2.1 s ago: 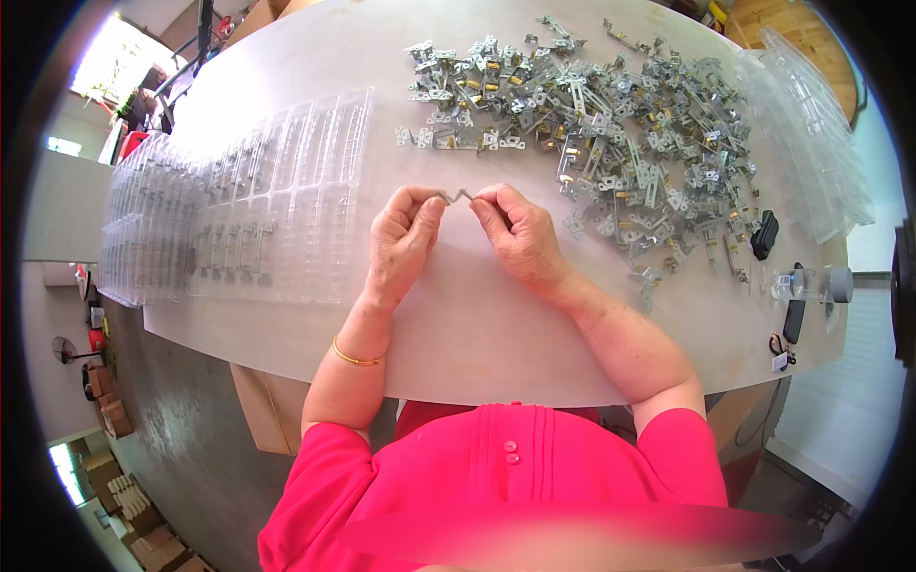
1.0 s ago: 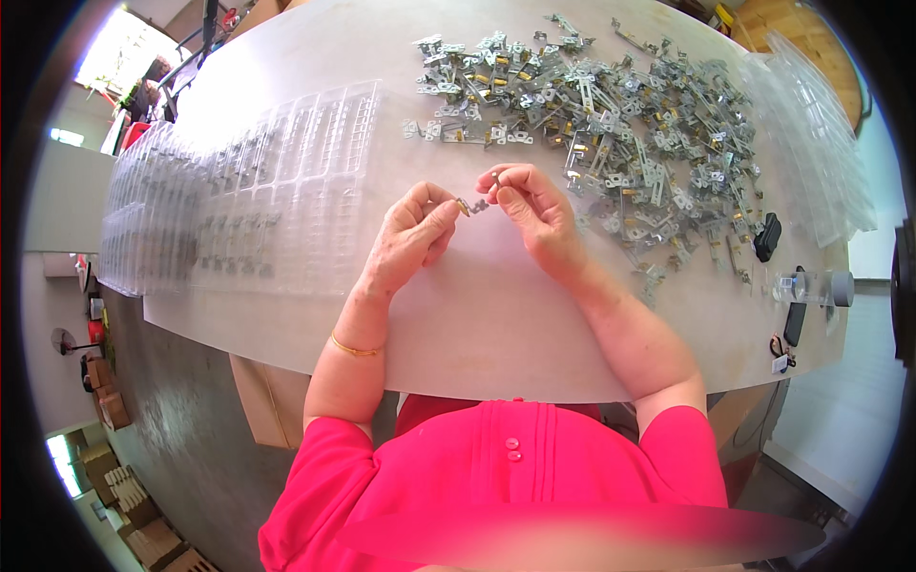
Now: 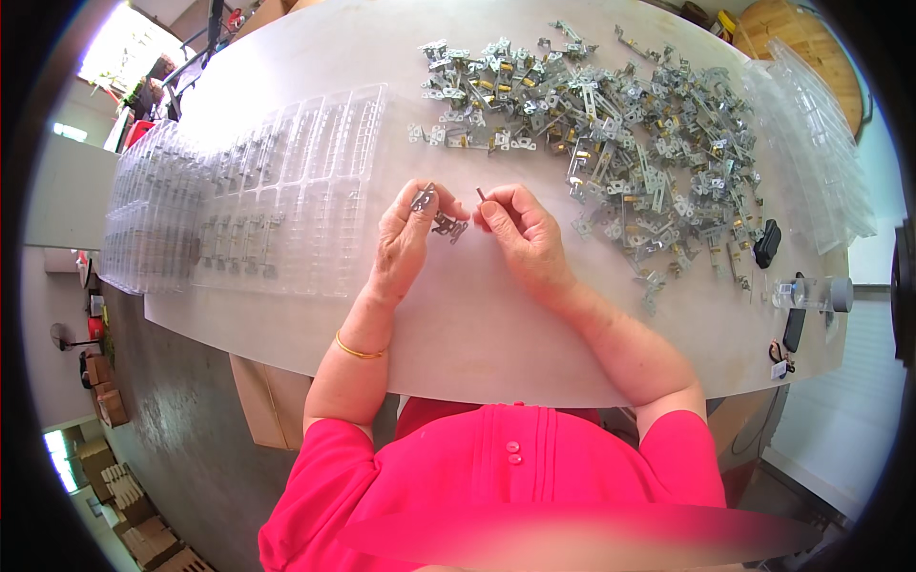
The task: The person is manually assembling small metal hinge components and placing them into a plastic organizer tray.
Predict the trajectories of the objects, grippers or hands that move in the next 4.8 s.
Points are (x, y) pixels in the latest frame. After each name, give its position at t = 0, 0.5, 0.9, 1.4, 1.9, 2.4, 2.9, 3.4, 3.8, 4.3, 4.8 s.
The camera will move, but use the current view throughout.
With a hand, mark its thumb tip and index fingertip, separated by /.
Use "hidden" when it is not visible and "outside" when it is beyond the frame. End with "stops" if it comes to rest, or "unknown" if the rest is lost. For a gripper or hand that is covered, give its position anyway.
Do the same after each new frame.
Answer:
thin metal pin tool: (482, 196) (463, 215) (468, 215) (492, 193) (474, 200) (467, 201) (482, 193) (493, 183) (501, 170) (477, 209) (479, 203)
metal hinge with brass barrel: (437, 213) (444, 207) (457, 212) (476, 219) (448, 201) (464, 217) (478, 233) (467, 216) (474, 192) stops
left hand: (433, 194)/(453, 199) (443, 204)/(454, 205) (449, 211)/(451, 211) (468, 219)/(473, 221) (445, 201)/(461, 220) (453, 216)/(452, 222) (469, 234)/(466, 235) (463, 225)/(465, 213) (463, 217)/(476, 198) (469, 220)/(465, 182) (470, 223)/(465, 183)
right hand: (488, 206)/(485, 204) (471, 228)/(472, 221) (473, 225)/(475, 211) (494, 206)/(498, 202) (483, 214)/(484, 217) (483, 212)/(479, 205) (485, 206)/(486, 201) (499, 193)/(498, 193) (513, 175)/(516, 172) (487, 217)/(492, 216) (488, 211)/(494, 208)

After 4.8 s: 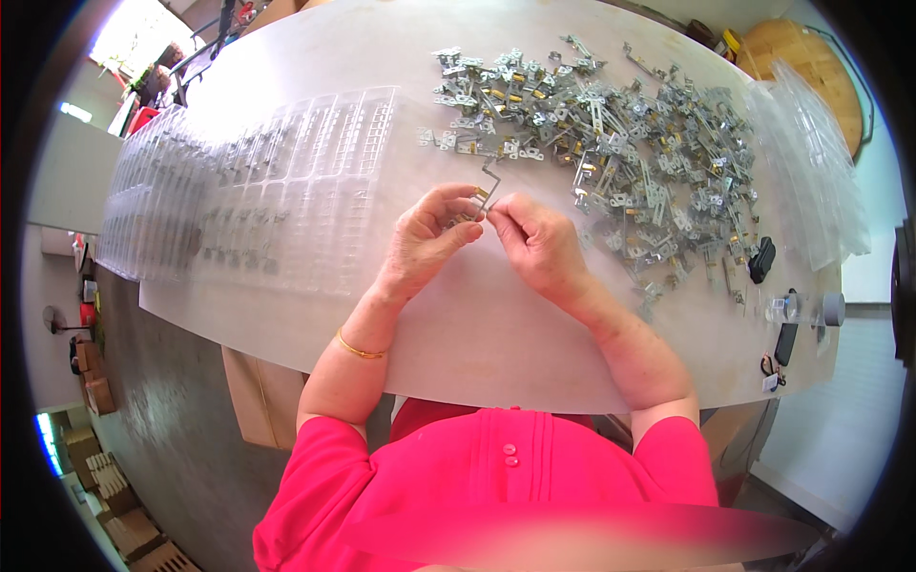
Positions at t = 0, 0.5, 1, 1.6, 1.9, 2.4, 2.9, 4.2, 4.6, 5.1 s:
thin metal pin tool: (487, 210) (511, 186) (518, 183) (523, 190) (491, 210) (484, 213) (484, 217) (468, 216) (465, 217) (486, 197)
metal hinge with brass barrel: (485, 194) (482, 210) (487, 214) (456, 207) (370, 183) (277, 148) (290, 144) (304, 139) stops
metal hinge with brass barrel: (479, 146) (479, 146) (479, 146) (479, 146) (479, 146) (479, 146) (479, 146) (479, 146) (479, 153) (482, 169)
left hand: (476, 229)/(474, 189) (478, 231)/(493, 213) (493, 226)/(488, 209) (473, 215)/(467, 201) (389, 184)/(385, 173) (285, 134)/(279, 140) (292, 138)/(290, 137) (443, 143)/(444, 129) (438, 155)/(444, 139) (458, 174)/(459, 153)
right hand: (495, 218)/(501, 215) (522, 191)/(516, 187) (524, 193)/(518, 192) (522, 205)/(519, 197) (500, 218)/(498, 216) (491, 220)/(492, 220) (490, 224)/(490, 222) (479, 223)/(480, 223) (478, 226)/(477, 222) (491, 207)/(491, 210)

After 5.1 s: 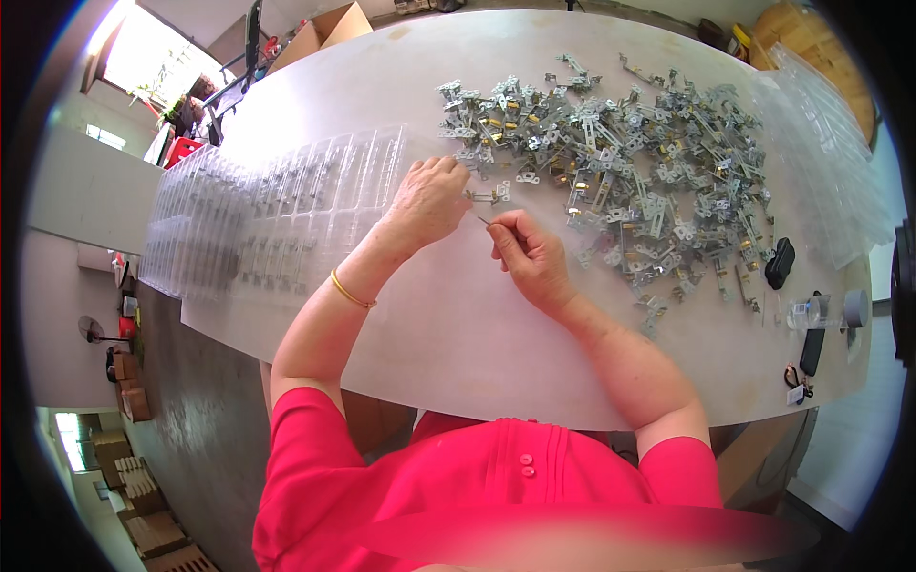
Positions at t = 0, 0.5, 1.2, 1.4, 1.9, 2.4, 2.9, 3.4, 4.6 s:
thin metal pin tool: (485, 222) (507, 204) (508, 207) (504, 213) (504, 212) (503, 211) (503, 209) (518, 205) (502, 211)
metal hinge with brass barrel: (478, 196) (487, 205) (487, 225) (483, 227) (481, 209) (477, 206) (488, 219) (475, 206) (484, 223)
left hand: (463, 201)/(463, 182) (471, 217)/(461, 212) (484, 240)/(489, 215) (469, 223)/(488, 218) (480, 225)/(482, 216) (473, 225)/(469, 203) (482, 234)/(484, 212) (471, 224)/(467, 207) (469, 235)/(475, 216)
right hand: (490, 231)/(492, 234) (510, 215)/(507, 216) (512, 217)/(508, 216) (509, 223)/(507, 221) (510, 220)/(508, 222) (506, 221)/(512, 210) (505, 222)/(505, 219) (518, 217)/(519, 217) (513, 222)/(498, 219)

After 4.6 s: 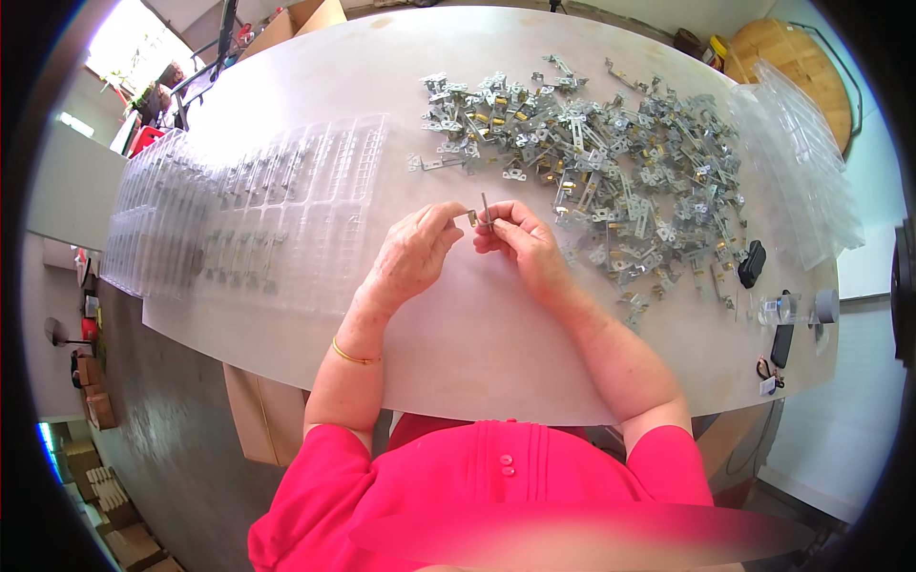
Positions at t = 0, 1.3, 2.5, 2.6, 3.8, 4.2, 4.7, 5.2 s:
thin metal pin tool: (487, 207) (513, 197) (474, 220) (474, 220) (482, 213) (478, 216) (472, 215) (496, 204)
metal hinge with brass barrel: (472, 219) (468, 208) (455, 215) (455, 215) (450, 208) (454, 214) (471, 229) (474, 230)
left hand: (454, 231)/(461, 211) (447, 221)/(463, 196) (450, 217)/(451, 222) (451, 218)/(452, 223) (443, 207)/(457, 225) (450, 215)/(456, 227) (463, 231)/(457, 236) (468, 234)/(462, 238)
right hand: (498, 218)/(482, 215) (515, 205)/(506, 206) (478, 231)/(479, 233) (479, 231)/(480, 233) (486, 225)/(485, 230) (483, 227)/(481, 229) (490, 222)/(481, 220) (494, 217)/(491, 213)

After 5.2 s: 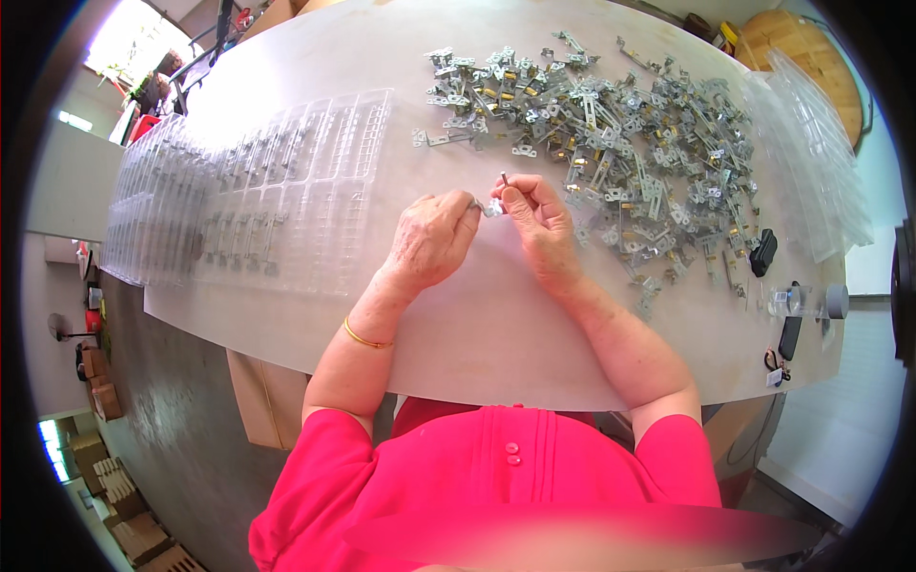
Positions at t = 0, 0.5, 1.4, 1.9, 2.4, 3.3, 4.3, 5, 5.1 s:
thin metal pin tool: (505, 180) (485, 195) (496, 184) (480, 203) (490, 200) (522, 174) (493, 192) (490, 198) (490, 199)
metal hinge with brass barrel: (482, 207) (481, 205) (474, 179) (474, 183) (485, 181) (503, 207) (299, 189) (290, 239) (291, 238)
left hand: (476, 211)/(469, 215) (475, 209)/(473, 200) (468, 202)/(474, 175) (475, 209)/(471, 172) (479, 215)/(479, 176) (491, 226)/(502, 202) (306, 201)/(298, 197) (292, 237)/(284, 238) (294, 237)/(285, 238)
right hand: (504, 194)/(500, 190) (495, 202)/(493, 201) (506, 193)/(507, 189) (494, 210)/(492, 203) (493, 212)/(493, 210) (523, 188)/(516, 182) (504, 204)/(499, 197) (499, 210)/(495, 207) (499, 210)/(496, 208)

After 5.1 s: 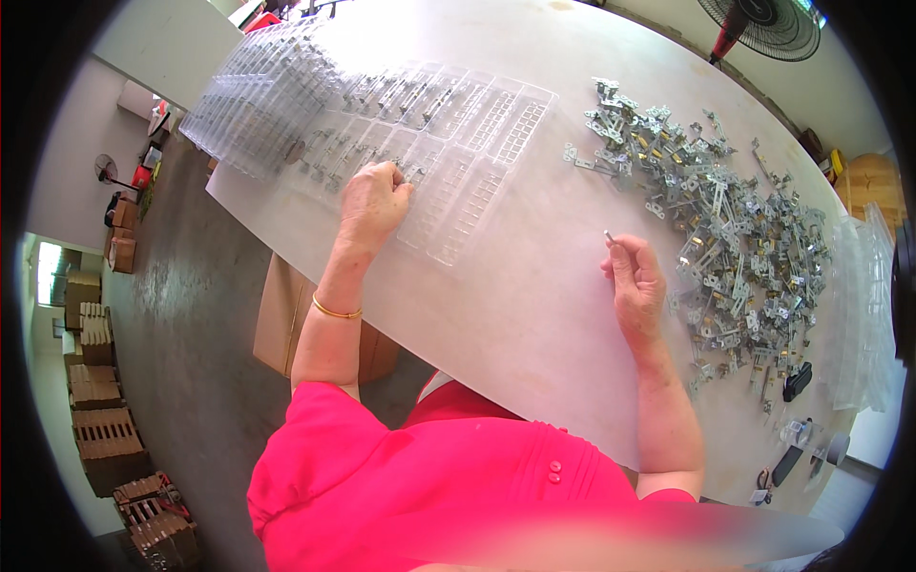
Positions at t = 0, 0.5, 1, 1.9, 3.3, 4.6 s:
thin metal pin tool: (608, 237) (606, 238) (604, 236) (595, 232) (625, 229) (635, 225)
metal hinge with brass barrel: (591, 164) (591, 164) (591, 164) (585, 179) (609, 224) (606, 221)
left hand: (405, 186)/(395, 183) (410, 188)/(399, 185) (495, 169)/(487, 166) (554, 179)/(559, 178) (596, 239)/(598, 213) (595, 234)/(595, 215)
right hand: (613, 250)/(610, 247) (612, 252)/(609, 248) (608, 248)/(607, 243) (600, 244)/(600, 240) (626, 240)/(625, 230) (634, 238)/(632, 232)

